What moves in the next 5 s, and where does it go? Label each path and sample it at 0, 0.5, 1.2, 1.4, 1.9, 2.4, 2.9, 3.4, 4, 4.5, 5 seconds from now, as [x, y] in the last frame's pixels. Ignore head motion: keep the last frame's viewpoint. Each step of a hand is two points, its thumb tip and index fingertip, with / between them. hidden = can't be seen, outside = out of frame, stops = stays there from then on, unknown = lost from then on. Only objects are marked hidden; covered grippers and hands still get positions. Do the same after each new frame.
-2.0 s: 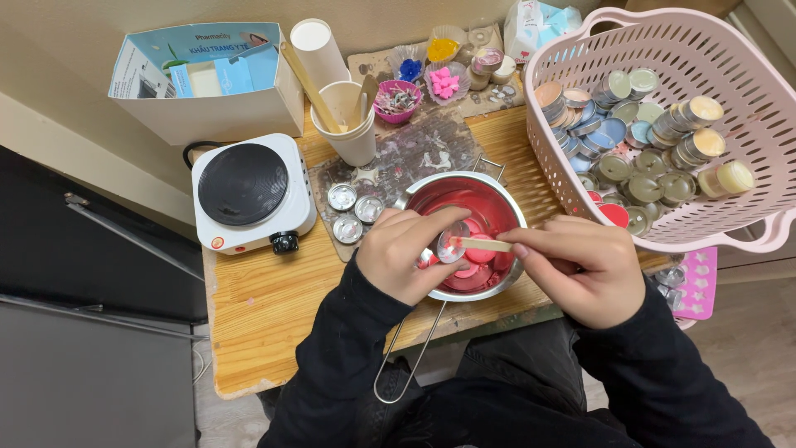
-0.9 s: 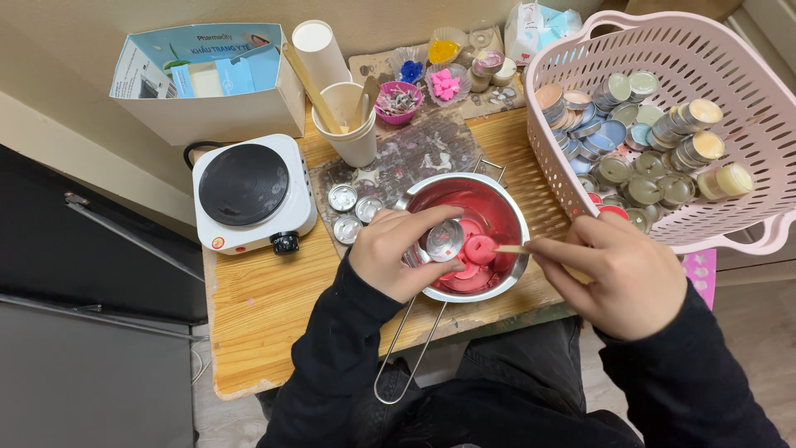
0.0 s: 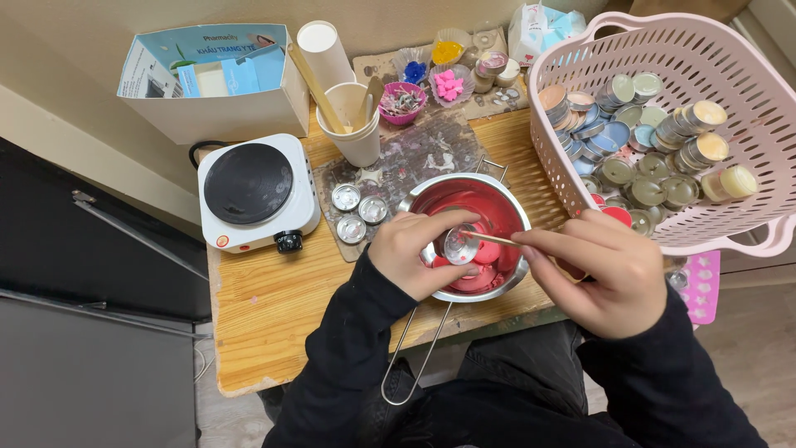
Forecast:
wooden craft stick: [495, 239] [494, 250] [463, 260] [475, 260] [510, 248] [491, 268] [497, 250] [474, 264] [493, 256] [498, 250] [504, 251]
empty metal tealight cup: [460, 244] [462, 245] [427, 228] [427, 229] [446, 241] [463, 256] [461, 258] [413, 238] [359, 209] [371, 186] [372, 186]
left hand: [475, 272]/[473, 216] [476, 273]/[475, 219] [446, 253]/[436, 198] [445, 254]/[438, 202] [460, 266]/[456, 211] [465, 279]/[480, 229] [474, 280]/[476, 225] [438, 266]/[420, 211] [376, 216]/[346, 189] [387, 191]/[354, 170] [381, 200]/[356, 183]
right hand: [531, 251]/[523, 232] [533, 253]/[524, 241] [486, 270]/[472, 254] [503, 274]/[488, 254] [552, 257]/[548, 242] [527, 274]/[518, 255] [537, 252]/[527, 243] [499, 270]/[490, 252] [520, 266]/[510, 244] [528, 261]/[516, 238] [535, 260]/[525, 237]

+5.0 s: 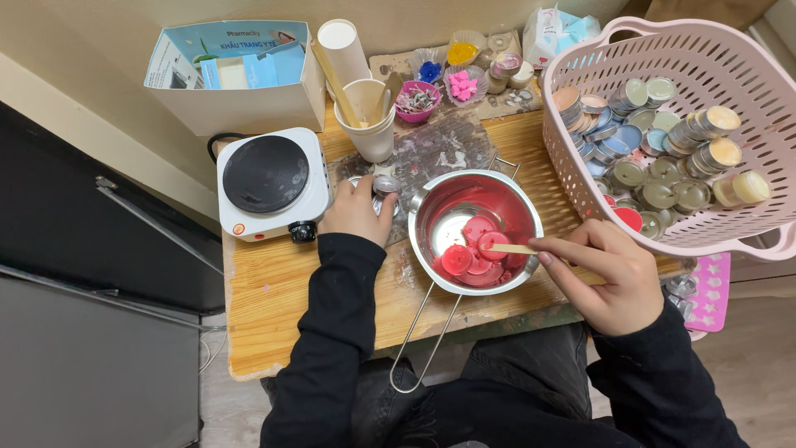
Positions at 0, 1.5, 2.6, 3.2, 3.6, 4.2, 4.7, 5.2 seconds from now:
wooden craft stick: [516, 249] [627, 163] [572, 122] [514, 163] [484, 194] [473, 221] [475, 215] [483, 219]
metal tealight cup: [627, 219] [623, 222] [489, 215] [438, 203] [441, 202] [443, 210] stops
left hand: [394, 197]/[370, 180] [398, 196]/[389, 177] [489, 248]/[477, 175] [445, 225]/[439, 176] [447, 227]/[439, 176] [448, 235]/[446, 184] [451, 238]/[450, 193] [451, 238]/[452, 191]
right hand: [546, 259]/[537, 236] [625, 215]/[644, 205] [511, 204]/[547, 188] [542, 183]/[536, 209] [521, 218]/[509, 203] [501, 228]/[502, 220] [501, 226]/[500, 216] [505, 234]/[507, 225]

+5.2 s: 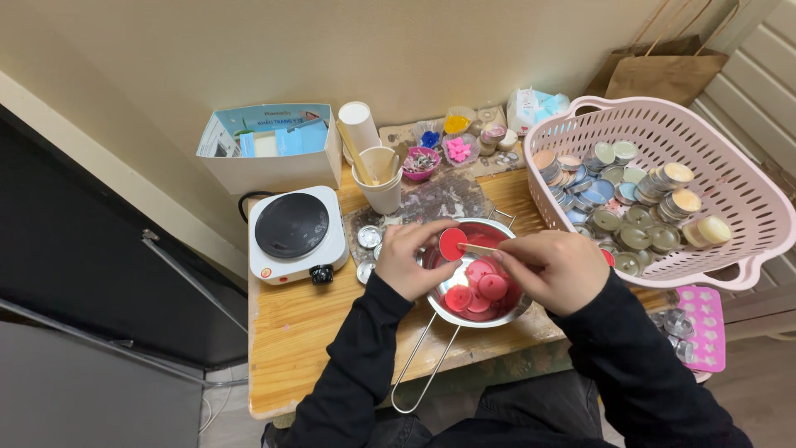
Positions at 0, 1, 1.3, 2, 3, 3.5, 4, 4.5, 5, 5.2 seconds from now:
wooden craft stick: [483, 249] [482, 252] [483, 254] [483, 259] [485, 255] [483, 260] [490, 251] [492, 254] [494, 259] [494, 261]
metal tealight cup: [453, 244] [454, 250] [454, 253] [456, 258] [460, 256] [455, 260] [446, 258] [465, 257] [468, 263] [466, 263]
left hand: [457, 267]/[455, 228] [456, 270]/[458, 229] [457, 271]/[458, 230] [461, 277]/[461, 236] [467, 278]/[466, 236] [459, 280]/[466, 240] [448, 284]/[456, 245] [467, 281]/[470, 237] [466, 283]/[472, 245] [467, 287]/[471, 250]

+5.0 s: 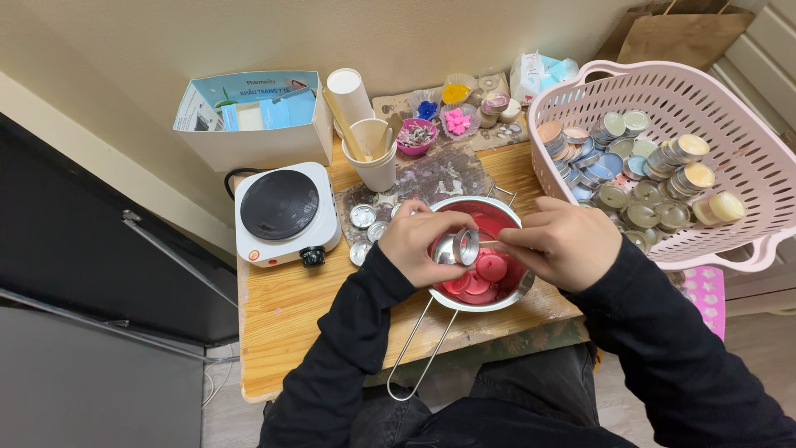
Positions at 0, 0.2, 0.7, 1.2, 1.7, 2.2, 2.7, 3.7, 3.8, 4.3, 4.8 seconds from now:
wooden craft stick: [493, 243] [493, 245] [496, 246] [509, 235] [498, 240] [495, 246] [499, 245] [500, 249] [512, 242] [490, 256] [505, 248]
metal tealight cup: [465, 246] [463, 247] [468, 249] [466, 236] [469, 242] [469, 244] [467, 243] [466, 247] [462, 244] [446, 226] [447, 230]
left hand: [463, 268]/[469, 228] [464, 271]/[469, 232] [468, 271]/[473, 232] [467, 264]/[474, 219] [471, 268]/[477, 221] [473, 273]/[478, 221] [472, 273]/[473, 221] [468, 278]/[473, 226] [464, 276]/[470, 225] [451, 255]/[451, 206] [452, 262]/[453, 212]
right hand: [508, 252]/[505, 239] [506, 253]/[506, 240] [506, 255]/[506, 242] [535, 244]/[536, 237] [522, 247]/[520, 242] [523, 253]/[517, 247] [528, 252]/[525, 245] [530, 256]/[524, 249] [538, 252]/[532, 241] [511, 268]/[499, 247] [536, 261]/[520, 244]

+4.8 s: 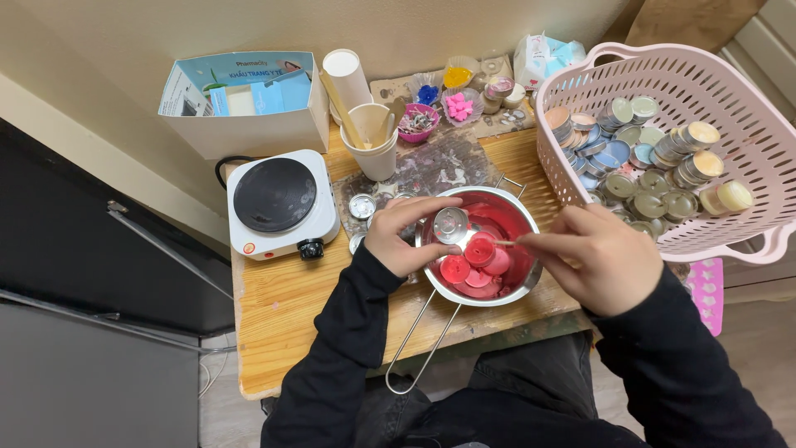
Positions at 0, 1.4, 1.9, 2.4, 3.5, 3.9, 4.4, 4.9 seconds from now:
wooden craft stick: [510, 243] [512, 249] [496, 245] [479, 252] [515, 259] [517, 240] [479, 234] [488, 229]
red wax disc: [480, 249] [480, 249] [480, 249] [483, 246] [509, 255] [509, 261] stops
right hand: [542, 256]/[526, 239] [543, 256]/[534, 240] [527, 256]/[513, 235] [524, 271]/[492, 252] [573, 283]/[518, 251] [568, 255]/[541, 228] [521, 237]/[504, 224] [530, 232]/[512, 218]

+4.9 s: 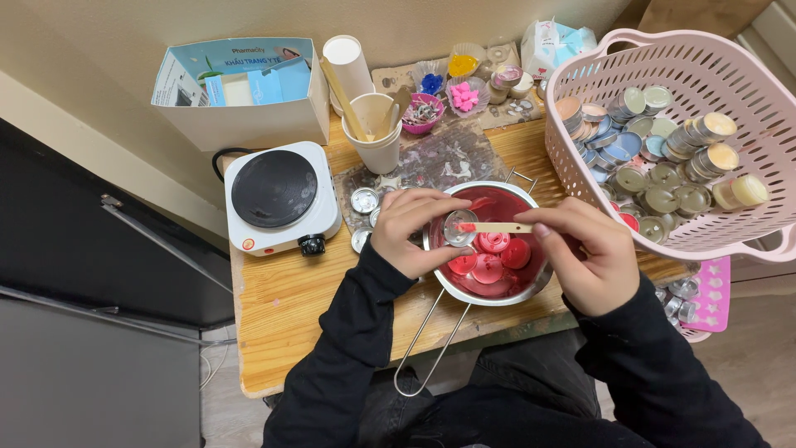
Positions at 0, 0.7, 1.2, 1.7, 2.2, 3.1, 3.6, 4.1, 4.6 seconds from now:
wooden craft stick: [499, 228] [505, 259] [517, 270] [513, 266] [509, 269] [662, 171] [645, 167] [639, 177] [641, 162]
metal tealight cup: [460, 228] [381, 231] [387, 225] [387, 210] stops
left hand: [465, 253]/[463, 204] [404, 246]/[372, 213] [415, 262]/[386, 228] [394, 256]/[379, 235] [401, 255]/[380, 233] [429, 235]/[413, 207] [533, 207]/[537, 179] [536, 208]/[538, 185] [547, 215]/[549, 195]
right hand: [543, 232]/[524, 217] [535, 266]/[520, 249] [545, 274]/[533, 259] [541, 274]/[530, 255] [537, 279]/[530, 264] [711, 182]/[700, 181] [642, 229]/[675, 211] [639, 236]/[679, 218] [643, 230]/[670, 210]

